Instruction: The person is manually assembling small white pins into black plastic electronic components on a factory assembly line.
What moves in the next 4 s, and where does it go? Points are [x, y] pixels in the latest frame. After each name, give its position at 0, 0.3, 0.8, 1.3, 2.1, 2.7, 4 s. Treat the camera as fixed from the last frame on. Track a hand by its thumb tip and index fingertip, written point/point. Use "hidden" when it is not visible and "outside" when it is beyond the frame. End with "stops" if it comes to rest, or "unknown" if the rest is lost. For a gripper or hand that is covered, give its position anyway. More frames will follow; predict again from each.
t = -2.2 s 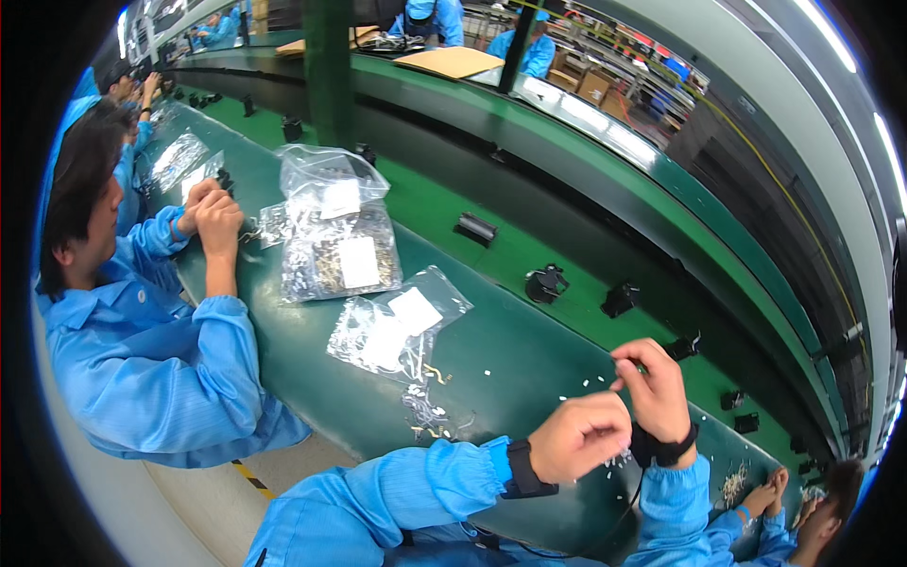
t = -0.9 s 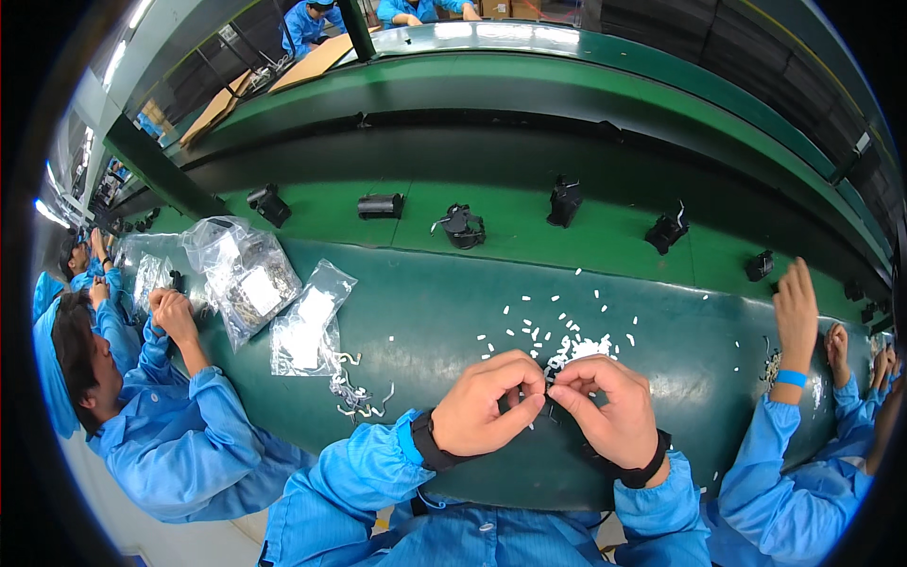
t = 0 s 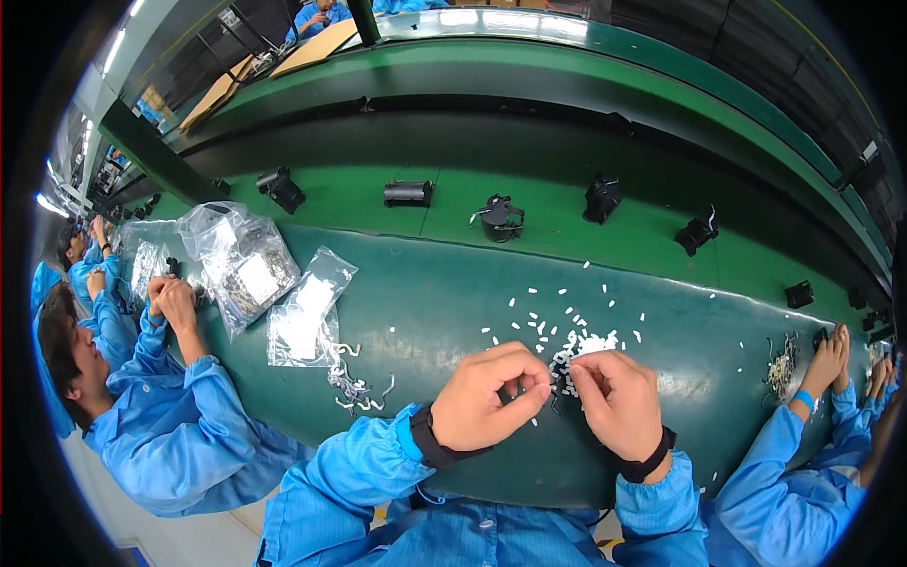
bent brass lever: [553, 393] [548, 394] [548, 397] [527, 317] [514, 316] [524, 322] [544, 353]
pile of small white pins: [587, 347] [587, 347] [587, 347] [587, 347] [576, 363] stops
left hand: [543, 390]/[542, 386] [533, 382]/[534, 380] [534, 376]/[535, 374] [521, 320]/[519, 323] [492, 295]/[495, 298] [513, 306]/[513, 311] [530, 343]/[541, 348]
right hand: [581, 372]/[581, 368] [592, 363]/[591, 358] [597, 353]/[591, 336] [674, 291]/[664, 276] [573, 316]/[549, 329] [625, 261]/[590, 267] [560, 356]/[553, 339]

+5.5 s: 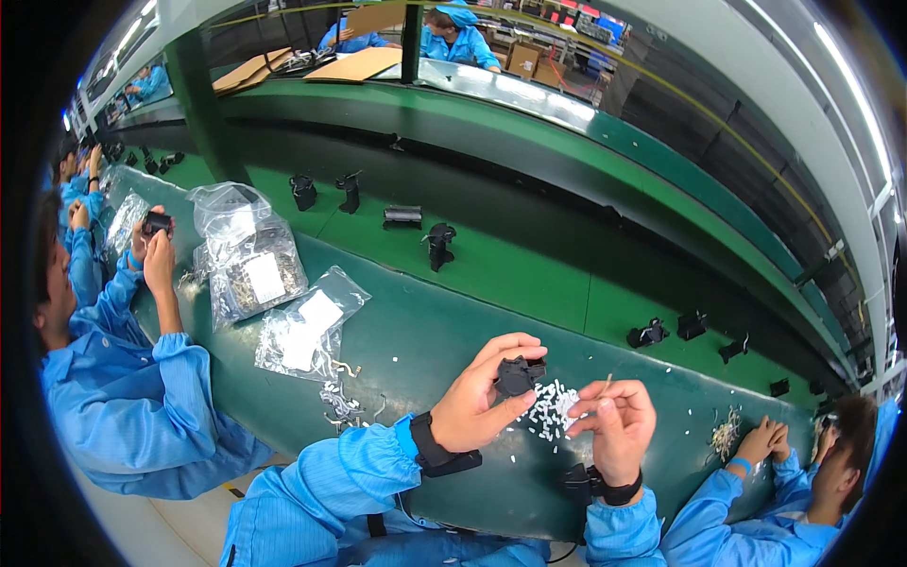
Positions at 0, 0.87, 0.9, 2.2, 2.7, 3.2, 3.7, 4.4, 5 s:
black plastic housing: [519, 376] [563, 380] [562, 380] [571, 393] [575, 393] [580, 400] [586, 405] [568, 405] [565, 407]
bent brass lever: [607, 386] [571, 434] [569, 435] [556, 437] [552, 430] [535, 442] [539, 425] [522, 420] [520, 424]
left hand: [530, 394]/[540, 349] [522, 426]/[539, 364] [519, 425]/[539, 364] [509, 434]/[554, 373] [520, 429]/[552, 391] [526, 434]/[557, 390] [535, 433]/[554, 388] [526, 419]/[544, 408] [531, 434]/[542, 411]
right hand: [595, 404]/[604, 390] [589, 438]/[596, 421] [587, 438]/[594, 419] [568, 437]/[576, 412] [564, 430]/[570, 416] [553, 436]/[552, 420] [555, 433]/[550, 428] [533, 446]/[531, 434] [538, 444]/[531, 438]

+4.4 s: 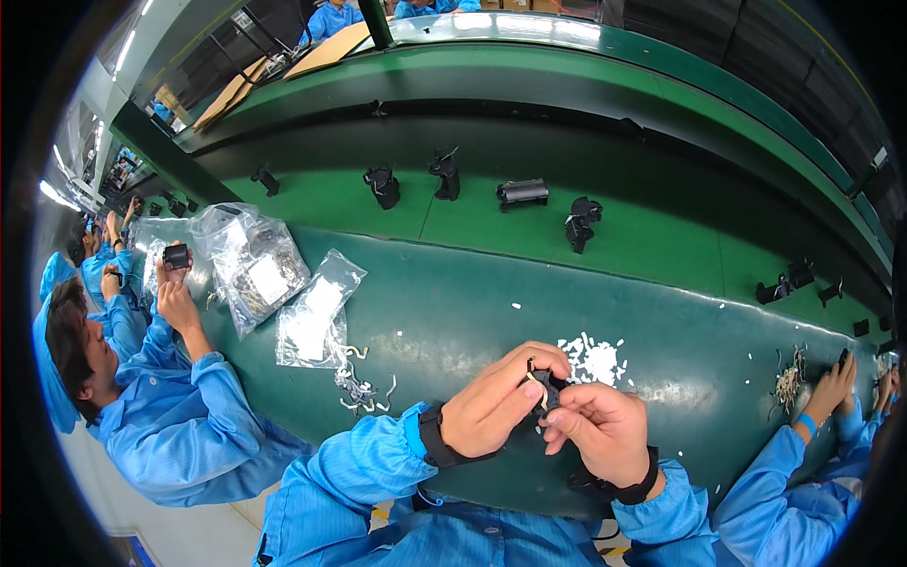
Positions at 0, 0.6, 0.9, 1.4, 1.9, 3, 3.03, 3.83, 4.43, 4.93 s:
black plastic housing: [541, 391] [534, 399] [535, 397] [535, 390] [532, 391] [535, 380] [534, 381] [528, 360] [530, 361] [534, 367]
left hand: [536, 390]/[562, 373] [543, 408]/[558, 378] [539, 399]/[557, 378] [540, 400]/[552, 365] [540, 399]/[550, 366] [538, 398]/[541, 352] [538, 403]/[540, 360] [513, 396]/[527, 394] [512, 400]/[529, 393] [516, 401]/[537, 394]
right hand: [553, 418]/[551, 404] [557, 417]/[550, 409] [553, 426]/[548, 415] [553, 415]/[546, 408] [551, 422]/[541, 413] [583, 374]/[567, 368] [581, 374]/[567, 368] [550, 405]/[552, 398] [554, 408]/[544, 406] [557, 410]/[554, 405]

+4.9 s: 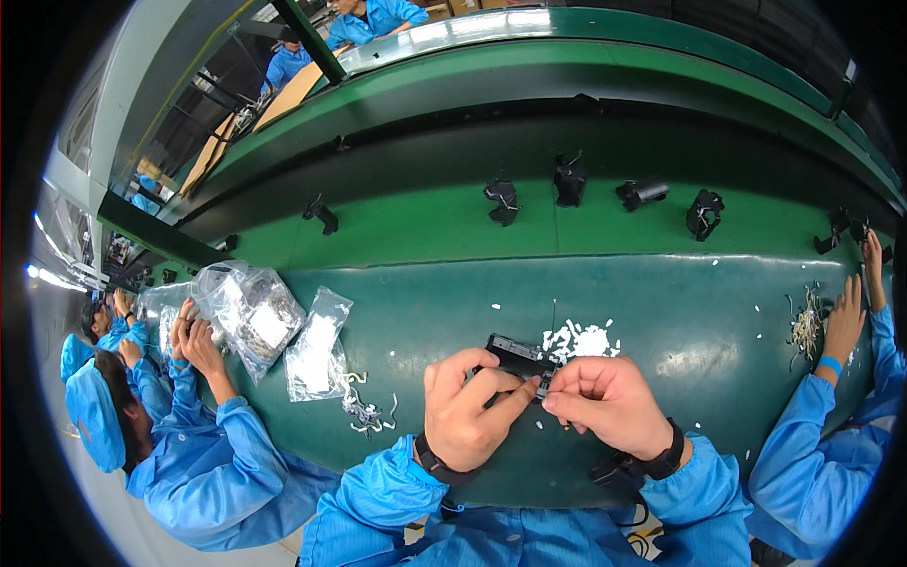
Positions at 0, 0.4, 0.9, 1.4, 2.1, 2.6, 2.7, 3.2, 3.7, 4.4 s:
black plastic housing: [520, 363] [529, 367] [527, 373] [540, 394] [556, 415] [558, 360] [549, 341] [531, 152] [523, 164] [575, 169]
left hand: [509, 400]/[527, 390] [516, 406]/[523, 399] [525, 403]/[518, 388] [526, 417]/[529, 399] [537, 442]/[542, 419] [547, 388]/[549, 366] [543, 374]/[542, 354] [525, 337]/[500, 286] [570, 384]/[581, 365] [556, 530]/[577, 527]
right hand: [549, 402]/[546, 398] [563, 390]/[562, 383] [553, 404]/[541, 375] [578, 390]/[575, 363] [579, 397]/[572, 389] [578, 366]/[588, 319] [560, 371]/[578, 306] [521, 181]/[520, 129] [533, 188]/[512, 134] [445, 381]/[442, 373]

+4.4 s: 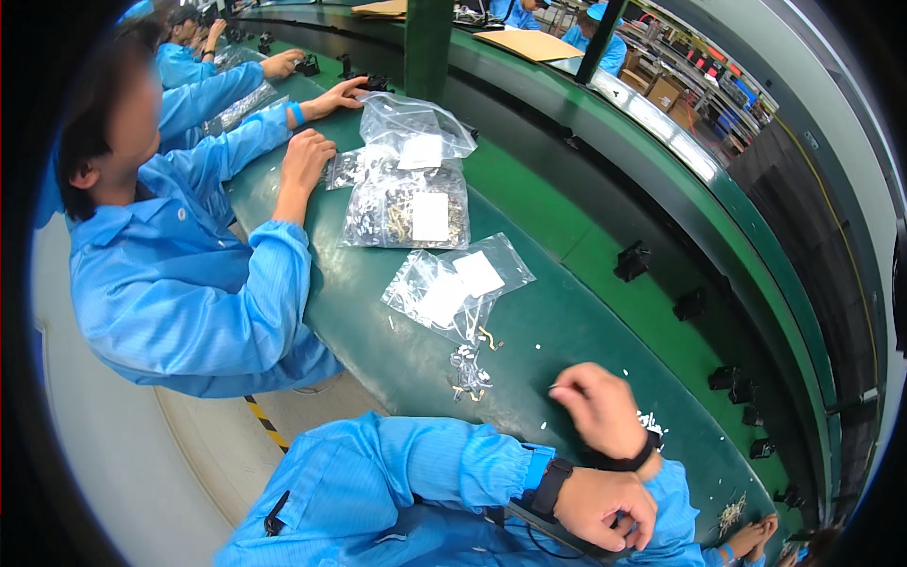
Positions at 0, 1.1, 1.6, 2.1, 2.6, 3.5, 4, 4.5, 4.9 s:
bent brass lever: [553, 387] [642, 438] [636, 444] [627, 440] [614, 475] [657, 330] [622, 310] [617, 310] [615, 310]
left hand: [613, 545]/[629, 546] [636, 442]/[635, 438] [628, 445]/[633, 440] [623, 442]/[624, 442] [628, 452]/[623, 463] [606, 325]/[615, 347] [575, 297]/[587, 321] [568, 300]/[582, 323] [565, 302]/[578, 326]
right hand: [561, 399]/[563, 391] [639, 448]/[646, 441] [640, 447]/[643, 443] [643, 447]/[645, 437] [623, 464]/[632, 452] [646, 359]/[651, 339] [614, 338]/[612, 318] [610, 337]/[607, 318] [608, 340]/[603, 322]

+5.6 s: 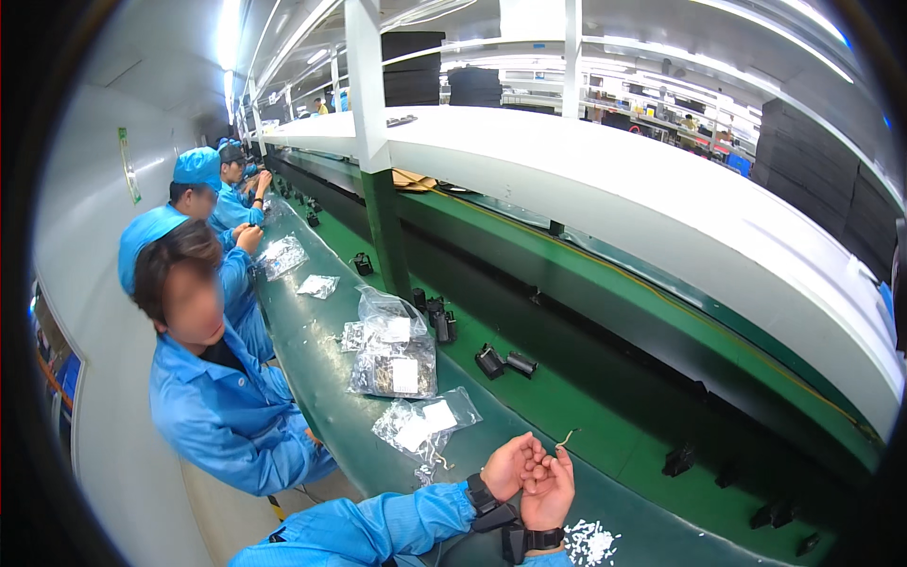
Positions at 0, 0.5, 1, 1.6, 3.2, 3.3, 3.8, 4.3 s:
bent brass lever: [565, 439] [571, 439] [572, 438] [573, 438] [580, 424] [579, 423] [555, 428] [548, 438]
left hand: [525, 434]/[535, 452] [535, 433]/[543, 452] [540, 433]/[548, 450] [540, 434]/[549, 450] [520, 499]/[520, 504] [514, 517]/[516, 518] outside outside
right hand: [557, 461]/[558, 449] [563, 460]/[565, 447] [567, 456]/[565, 444] [567, 457]/[566, 444] [581, 443]/[575, 432] [579, 444]/[573, 433] [552, 452]/[555, 436] [534, 455]/[540, 442]

